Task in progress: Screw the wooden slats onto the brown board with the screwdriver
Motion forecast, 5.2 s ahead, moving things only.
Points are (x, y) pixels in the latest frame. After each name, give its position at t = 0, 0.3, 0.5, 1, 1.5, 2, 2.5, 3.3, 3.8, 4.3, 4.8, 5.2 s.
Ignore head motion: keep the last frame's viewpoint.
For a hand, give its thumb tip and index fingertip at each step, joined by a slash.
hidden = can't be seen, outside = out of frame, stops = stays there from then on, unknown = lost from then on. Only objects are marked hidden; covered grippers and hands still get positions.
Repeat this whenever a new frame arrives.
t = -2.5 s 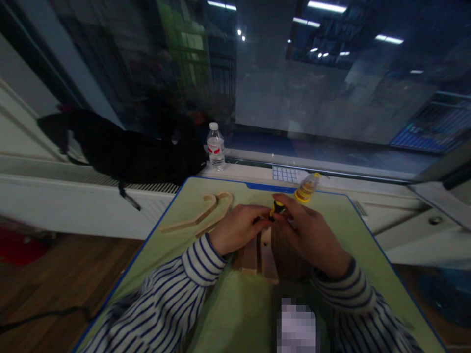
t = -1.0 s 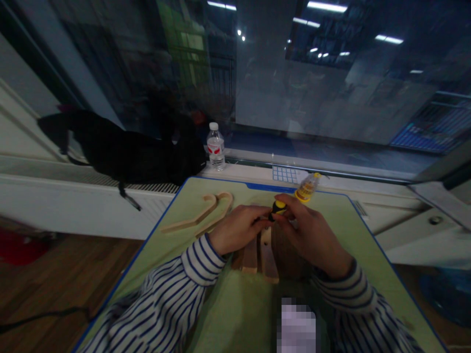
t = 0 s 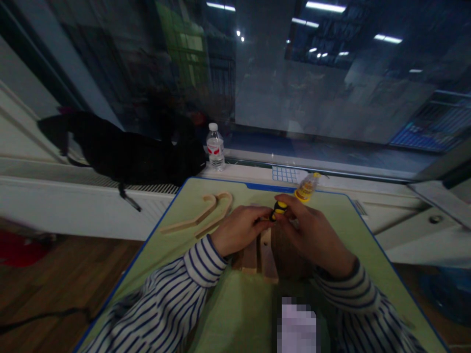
right hand: (281, 217)/(275, 199) (281, 218)/(277, 202) (281, 217)/(278, 202) (281, 219)/(275, 200) (280, 219)/(278, 203) (280, 218)/(276, 200) (281, 218)/(279, 203) (281, 219)/(275, 199) (279, 217)/(277, 205) (276, 216)/(273, 200) (275, 214)/(271, 204) (272, 213)/(275, 207)

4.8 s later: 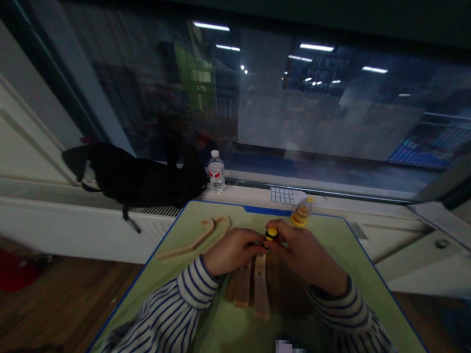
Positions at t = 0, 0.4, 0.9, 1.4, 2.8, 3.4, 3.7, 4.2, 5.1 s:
left hand: (266, 250)/(268, 252) (267, 252)/(269, 247) (268, 252)/(269, 250) (266, 252)/(271, 250) (267, 253)/(268, 252) (267, 252)/(273, 253) (269, 255)/(272, 251) (268, 254)/(267, 252) (258, 249)/(264, 230)
right hand: (268, 242)/(265, 231) (265, 241)/(269, 235) (272, 246)/(265, 231) (271, 244)/(271, 235) (273, 247)/(272, 238) (273, 246)/(275, 239) (272, 246)/(275, 240) (272, 248)/(265, 235) (273, 244)/(276, 237)

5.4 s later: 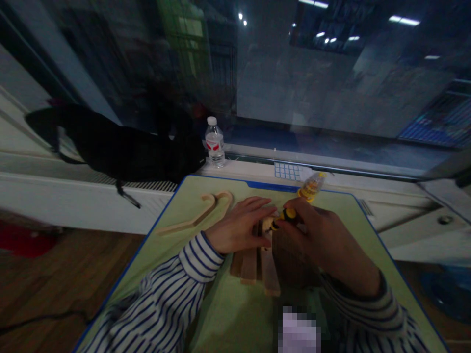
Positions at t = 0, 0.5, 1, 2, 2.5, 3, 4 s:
left hand: (269, 247)/(278, 209) (270, 246)/(279, 215) (270, 245)/(280, 216) (276, 226)/(272, 221) (277, 228)/(272, 228) (276, 228)/(270, 222) (277, 231)/(273, 222)
right hand: (283, 222)/(287, 215) (281, 222)/(285, 213) (278, 222)/(282, 219) (280, 221)/(276, 201) (281, 221)/(278, 212) (281, 221)/(282, 212) (281, 222)/(281, 216)

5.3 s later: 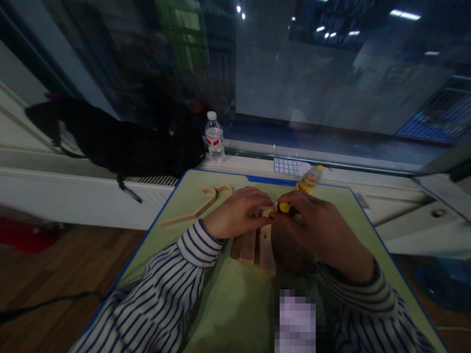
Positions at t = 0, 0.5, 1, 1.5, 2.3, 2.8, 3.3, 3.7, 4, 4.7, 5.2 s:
left hand: (271, 221)/(276, 205) (267, 218)/(267, 202) (273, 221)/(275, 206) (276, 219)/(272, 213) (274, 219)/(273, 211) (274, 219)/(273, 216) (274, 220)/(272, 213) (274, 219)/(274, 215) (273, 217)/(273, 221) (274, 219)/(273, 215) (271, 218)/(272, 220)
right hand: (278, 215)/(281, 206) (280, 214)/(281, 207) (280, 212)/(281, 205) (282, 213)/(276, 199) (279, 210)/(281, 205) (283, 211)/(277, 202) (280, 215)/(281, 207) (284, 212)/(276, 203) (279, 215)/(279, 208) (283, 215)/(274, 196) (280, 215)/(278, 205)

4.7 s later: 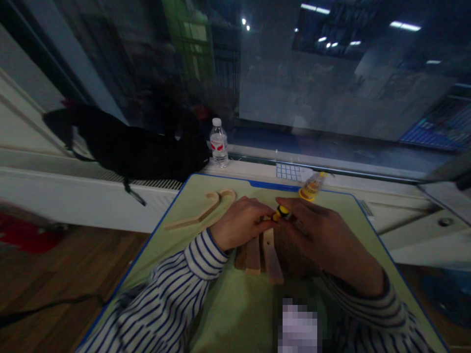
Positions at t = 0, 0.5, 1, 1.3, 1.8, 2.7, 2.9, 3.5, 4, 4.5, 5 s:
right hand: (286, 221)/(277, 202) (283, 222)/(281, 211) (283, 221)/(279, 206) (284, 220)/(279, 211) (281, 223)/(281, 217) (285, 219)/(283, 211) (284, 219)/(283, 211) (286, 217)/(280, 208) (284, 218)/(283, 212) (284, 218)/(276, 209) (282, 221)/(281, 214)

